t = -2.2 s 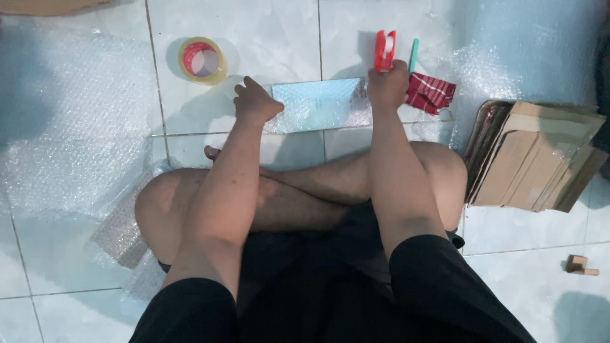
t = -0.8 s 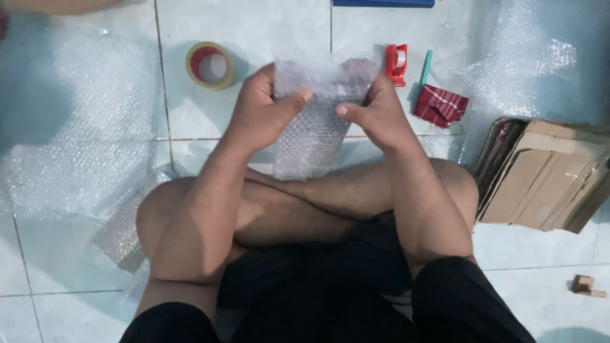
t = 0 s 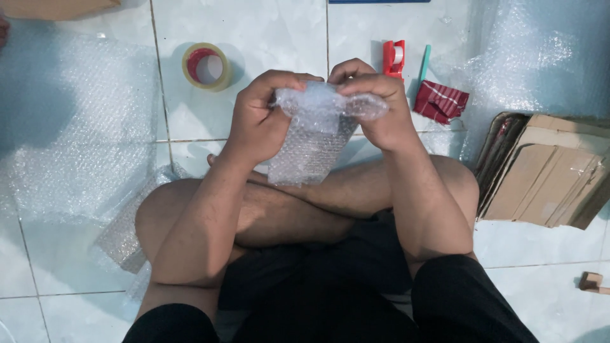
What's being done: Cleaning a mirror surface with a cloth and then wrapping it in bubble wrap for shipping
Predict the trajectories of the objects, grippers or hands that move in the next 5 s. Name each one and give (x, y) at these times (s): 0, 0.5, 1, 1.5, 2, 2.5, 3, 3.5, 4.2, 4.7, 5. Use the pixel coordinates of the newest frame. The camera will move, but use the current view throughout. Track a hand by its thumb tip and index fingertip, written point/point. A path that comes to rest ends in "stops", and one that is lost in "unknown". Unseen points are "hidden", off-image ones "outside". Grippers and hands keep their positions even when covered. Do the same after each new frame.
bubble-wrapped rectangular mirror: (315, 130) (312, 124) (322, 110) (317, 126) (308, 130) (314, 134) (326, 122) (313, 116) (313, 119) (313, 128) (313, 128)
red tape dispenser: (394, 59) (394, 59) (394, 59) (394, 59) (394, 59) (394, 59) (394, 59) (394, 59) (391, 54) (318, 73) (315, 75)
left hand: (289, 112)/(302, 88) (283, 110)/(287, 94) (307, 110)/(308, 84) (304, 109)/(307, 106) (281, 120)/(290, 132) (294, 119)/(312, 141) (310, 112)/(318, 110) (291, 84)/(287, 66) (291, 87)/(279, 65) (328, 96)/(305, 41) (328, 95)/(313, 45)
right hand: (340, 109)/(340, 94) (337, 108)/(343, 81) (330, 108)/(362, 48) (342, 115)/(337, 98) (347, 129)/(328, 120) (330, 128)/(336, 114) (332, 114)/(342, 102) (330, 66)/(326, 64) (381, 64)/(411, 56) (324, 95)/(336, 64) (333, 83)/(331, 86)

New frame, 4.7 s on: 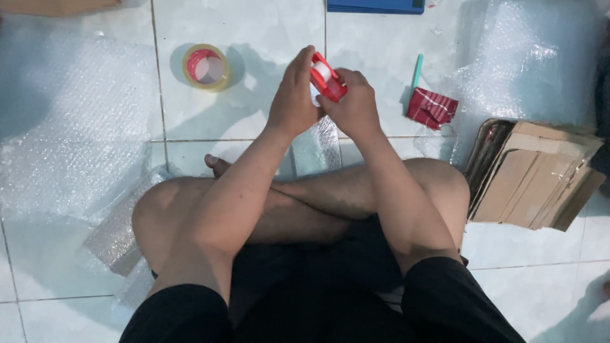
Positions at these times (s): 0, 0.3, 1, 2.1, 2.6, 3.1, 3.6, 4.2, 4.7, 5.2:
bubble-wrapped rectangular mirror: (315, 135) (315, 135) (315, 135) (315, 135) (315, 135) (315, 135) (315, 135) (314, 120) (325, 114) (338, 109)
red tape dispenser: (327, 77) (326, 78) (318, 67) (320, 62) (319, 62) (325, 56) (350, 53) (392, 58) stops
small piece of clear tape: hidden hidden hidden (325, 92) (324, 91) (321, 97) (383, 42) (349, 57) (368, 26) (398, 21)
left hand: (328, 103)/(310, 50) (328, 102)/(317, 53) (321, 95)/(304, 36) (312, 99)/(297, 30) (311, 94)/(293, 32) (315, 74)/(290, 31) (311, 78)/(289, 39) (289, 92)/(266, 64) (296, 87)/(311, 81) (305, 91)/(322, 70)
right hand: (325, 101)/(338, 73) (335, 90)/(332, 93) (332, 90)/(328, 97) (330, 94)/(326, 104) (326, 97)/(329, 108) (324, 102)/(322, 102) (344, 81)/(384, 46) (321, 99)/(354, 58) (337, 88)/(371, 27) (350, 86)/(398, 25)

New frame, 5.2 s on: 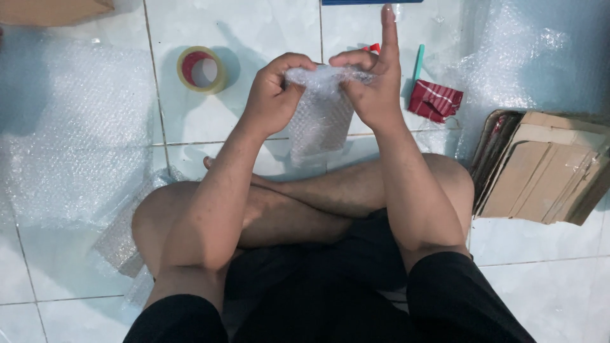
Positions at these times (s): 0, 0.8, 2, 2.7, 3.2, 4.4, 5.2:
bubble-wrapped rectangular mirror: (322, 112) (310, 126) (328, 133) (330, 148) (325, 139) (312, 110) (313, 113)
small piece of clear tape: (391, 11) hidden (360, 20) (348, 28) (361, 21) (324, 90) (328, 89)
left hand: (297, 91)/(312, 69) (286, 115)/(297, 111) (314, 144)/(321, 126) (304, 159)/(339, 131) (287, 152)/(332, 121) (283, 131)/(318, 89) (287, 133)/(320, 94)
right hand: (344, 83)/(390, 16) (352, 74)/(414, 10) (338, 119)/(364, 21) (343, 129)/(349, 28) (345, 106)/(361, 21) (332, 127)/(327, 103) (321, 124)/(331, 86)

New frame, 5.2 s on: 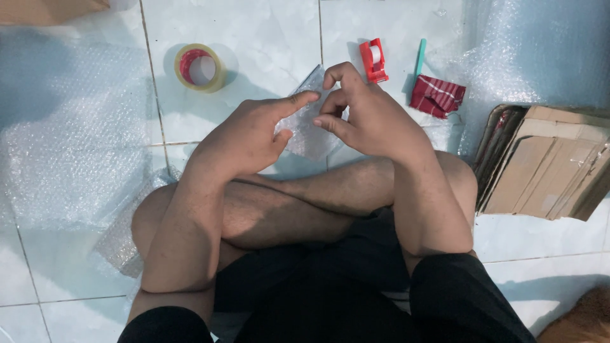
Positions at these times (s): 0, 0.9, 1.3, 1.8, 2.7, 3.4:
right hand: (319, 125)/(328, 86) (324, 128)/(337, 86) (315, 120)/(331, 82) (309, 111)/(332, 79) (320, 117)/(338, 76) (304, 131)/(325, 68)

